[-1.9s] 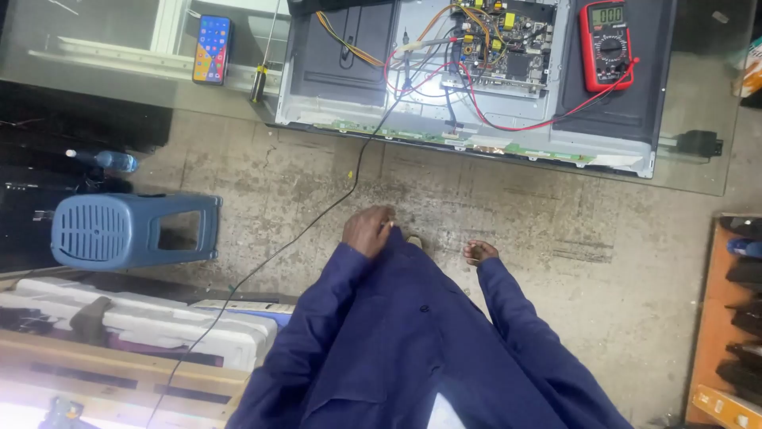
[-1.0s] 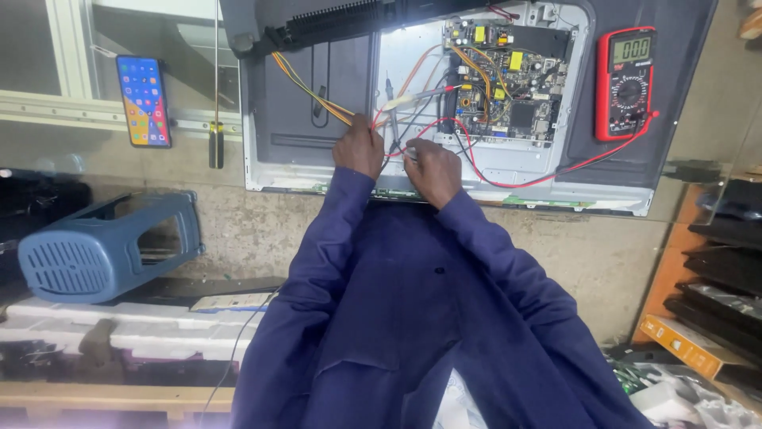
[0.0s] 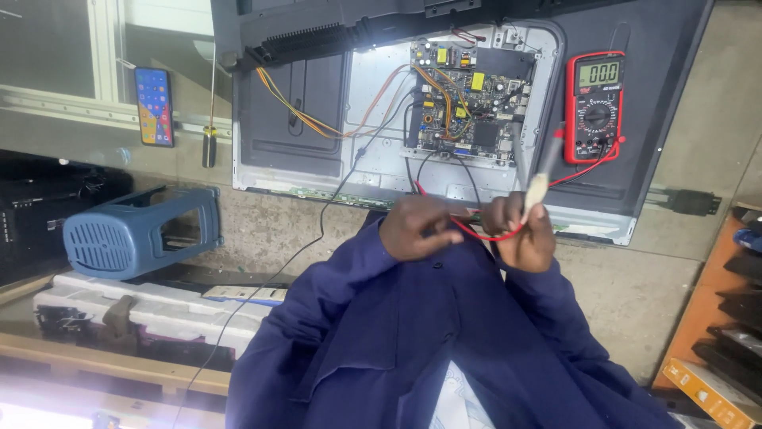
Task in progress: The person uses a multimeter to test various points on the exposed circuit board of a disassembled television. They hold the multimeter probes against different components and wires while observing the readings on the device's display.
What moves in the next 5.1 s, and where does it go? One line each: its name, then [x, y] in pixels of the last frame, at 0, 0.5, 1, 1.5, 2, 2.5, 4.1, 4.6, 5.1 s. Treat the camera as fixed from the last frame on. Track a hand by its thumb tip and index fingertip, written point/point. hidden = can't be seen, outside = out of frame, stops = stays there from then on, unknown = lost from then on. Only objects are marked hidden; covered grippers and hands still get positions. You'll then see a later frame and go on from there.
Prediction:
red-tipped multimeter probe with taped handle: [545, 169] [623, 196] [629, 185] [643, 190] outside [640, 67] hidden hidden hidden
grey multimeter probe with black lead: [520, 164] [586, 175] [589, 169] [603, 172] [757, 166] hidden hidden hidden hidden
black power cable: [327, 205] [407, 82] [407, 80] [408, 83] [392, 77] [363, 130] [373, 217] [357, 231] [347, 225]
left hand: [469, 235]/[448, 231] [410, 82]/[402, 84] [419, 85]/[414, 86] [414, 85]/[408, 85] [389, 79]/[389, 79] [368, 130]/[365, 122] [390, 213]/[376, 200] [370, 229]/[362, 218] [356, 224]/[354, 218]
right hand: [542, 203]/[514, 226] [598, 231]/[565, 252] [600, 223]/[569, 244] [613, 227]/[579, 246] [730, 238]/[701, 253] [617, 102]/[632, 122] unknown

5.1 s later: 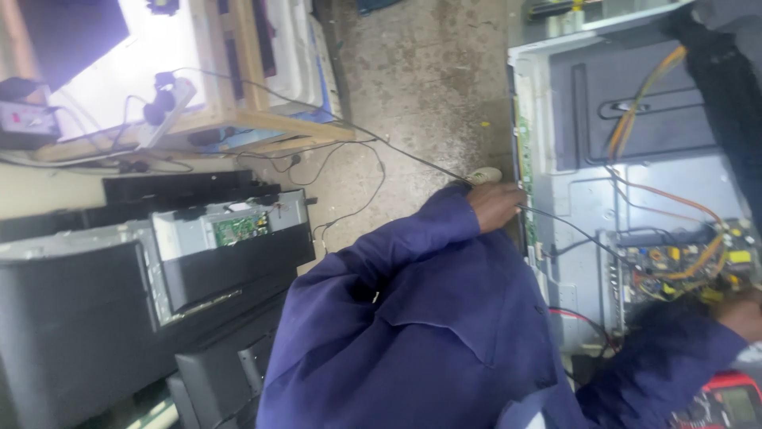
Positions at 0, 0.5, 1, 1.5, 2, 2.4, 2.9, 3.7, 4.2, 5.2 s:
black power cable: [526, 207] [529, 198] [536, 200] [538, 204] [539, 205] [539, 206] [539, 208] [542, 208] [540, 201] [543, 225]
left hand: [517, 208]/[522, 205] [532, 201]/[534, 197] [545, 202]/[546, 199] [553, 206]/[554, 203] [555, 208]/[552, 206] [557, 208]/[552, 207] [558, 209]/[552, 209] [557, 208]/[554, 207] [548, 205]/[549, 201] [541, 216]/[544, 213]

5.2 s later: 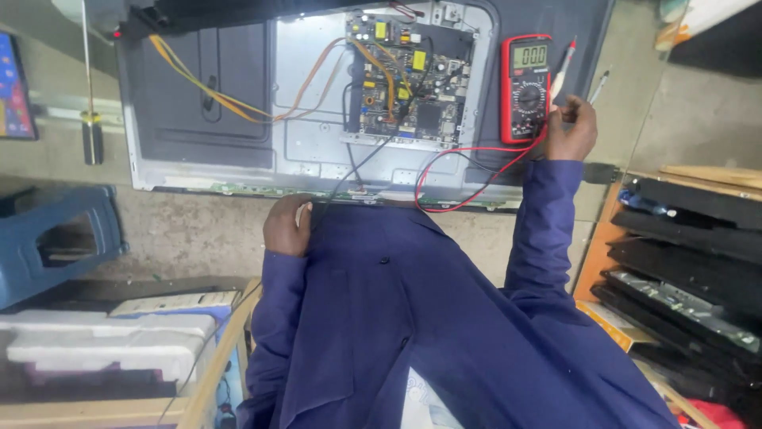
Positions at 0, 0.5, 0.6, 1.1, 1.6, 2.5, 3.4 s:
red-tipped multimeter probe with taped handle: [563, 70] [563, 71] [565, 67] [613, 101] [595, 116] [609, 127] hidden
grey multimeter probe with black lead: [598, 88] [598, 88] [598, 88] [598, 88] [592, 100] [535, 149] [265, 272]
black power cable: [321, 203] [335, 194] [336, 194] [331, 197] [329, 198] [334, 226] [334, 226]
left hand: [311, 204]/[309, 199] [327, 201]/[326, 195] [324, 202]/[328, 193] [322, 202]/[325, 194] [324, 200]/[325, 192] [401, 191]/[402, 174] [306, 240]/[293, 231]
right hand: [553, 108]/[569, 98] [555, 101]/[557, 103] [555, 93]/[558, 95] [588, 109]/[593, 116] [576, 124]/[587, 130] [584, 178]/[594, 165] [662, 234]/[666, 250]

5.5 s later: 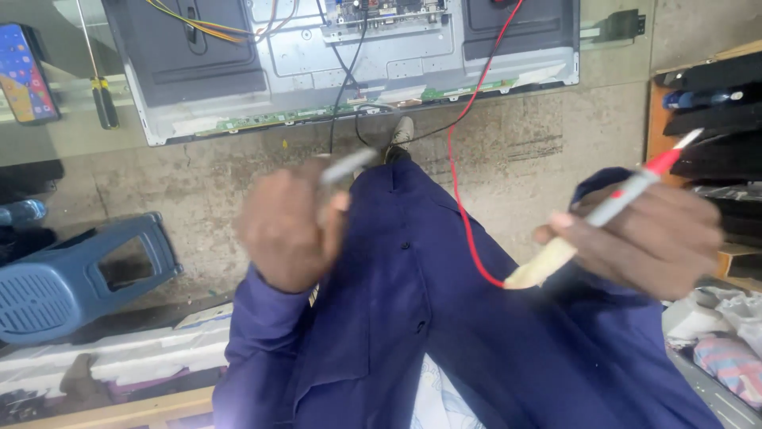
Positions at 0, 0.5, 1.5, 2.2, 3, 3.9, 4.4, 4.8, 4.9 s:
red-tipped multimeter probe with taped handle: [610, 207] [495, 163] hidden [488, 250] hidden hidden outside outside outside
grey multimeter probe with black lead: [343, 169] [428, 238] [102, 368] [419, 242] [86, 376] [44, 326] hidden hidden hidden
left hand: [340, 203]/[326, 162] [425, 237]/[417, 192] [115, 326]/[111, 301] [451, 259]/[417, 212] [88, 375]/[125, 315] [27, 306]/[29, 283] [93, 226]/[80, 176] [120, 83]/[96, 46] [126, 51]/[98, 16]
right hand: [537, 232]/[561, 218] [476, 170]/[486, 154] outside/[758, 185] [494, 248]/[465, 215] outside/[753, 187] unknown

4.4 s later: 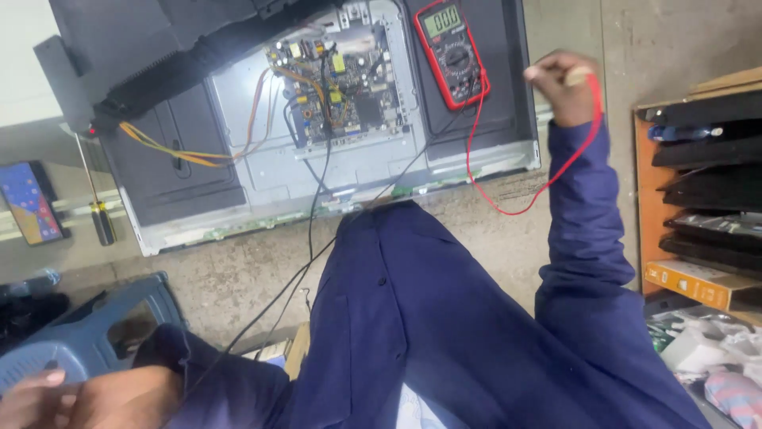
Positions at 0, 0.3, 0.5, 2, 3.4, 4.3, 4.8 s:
red-tipped multimeter probe with taped handle: [571, 76] [505, 67] [507, 60] [343, 21] stops
left hand: outside/[52, 384] [75, 340]/[63, 283] [77, 325]/[62, 268] [282, 11]/[294, 20] [287, 5]/[295, 16] stops
right hand: [529, 73]/[533, 78] [476, 81]/[494, 87] [476, 79]/[490, 79] [333, 20]/[328, 16] stops

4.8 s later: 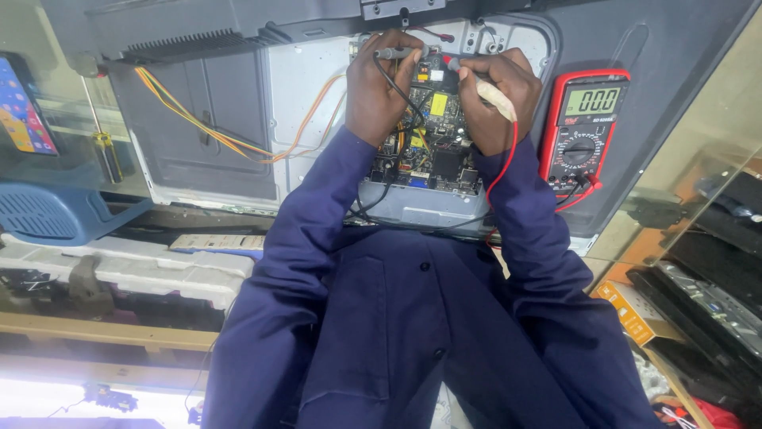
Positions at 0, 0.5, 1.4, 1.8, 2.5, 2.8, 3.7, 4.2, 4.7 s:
red-tipped multimeter probe with taped handle: [479, 83] [477, 76] [483, 54] [477, 54] [480, 57] [463, 55] stops
grey multimeter probe with black lead: [398, 52] [396, 51] [402, 47] [408, 47] [411, 46] [413, 46] [412, 45] [416, 44] [422, 43]
left hand: [416, 49]/[417, 53] [416, 48]/[416, 52] [420, 43]/[420, 51] [428, 42]/[427, 48] [426, 44]/[424, 47] [433, 42]/[426, 44] [430, 40]/[426, 21] [422, 62]/[407, 58] [310, 123]/[294, 91]
right hand: [467, 69]/[461, 68] [462, 57]/[458, 70] [464, 41]/[462, 61] [463, 42]/[468, 59] [458, 43]/[451, 37] [443, 40]/[438, 41] [430, 44]/[430, 54] [422, 51]/[427, 46] [421, 49]/[426, 44]

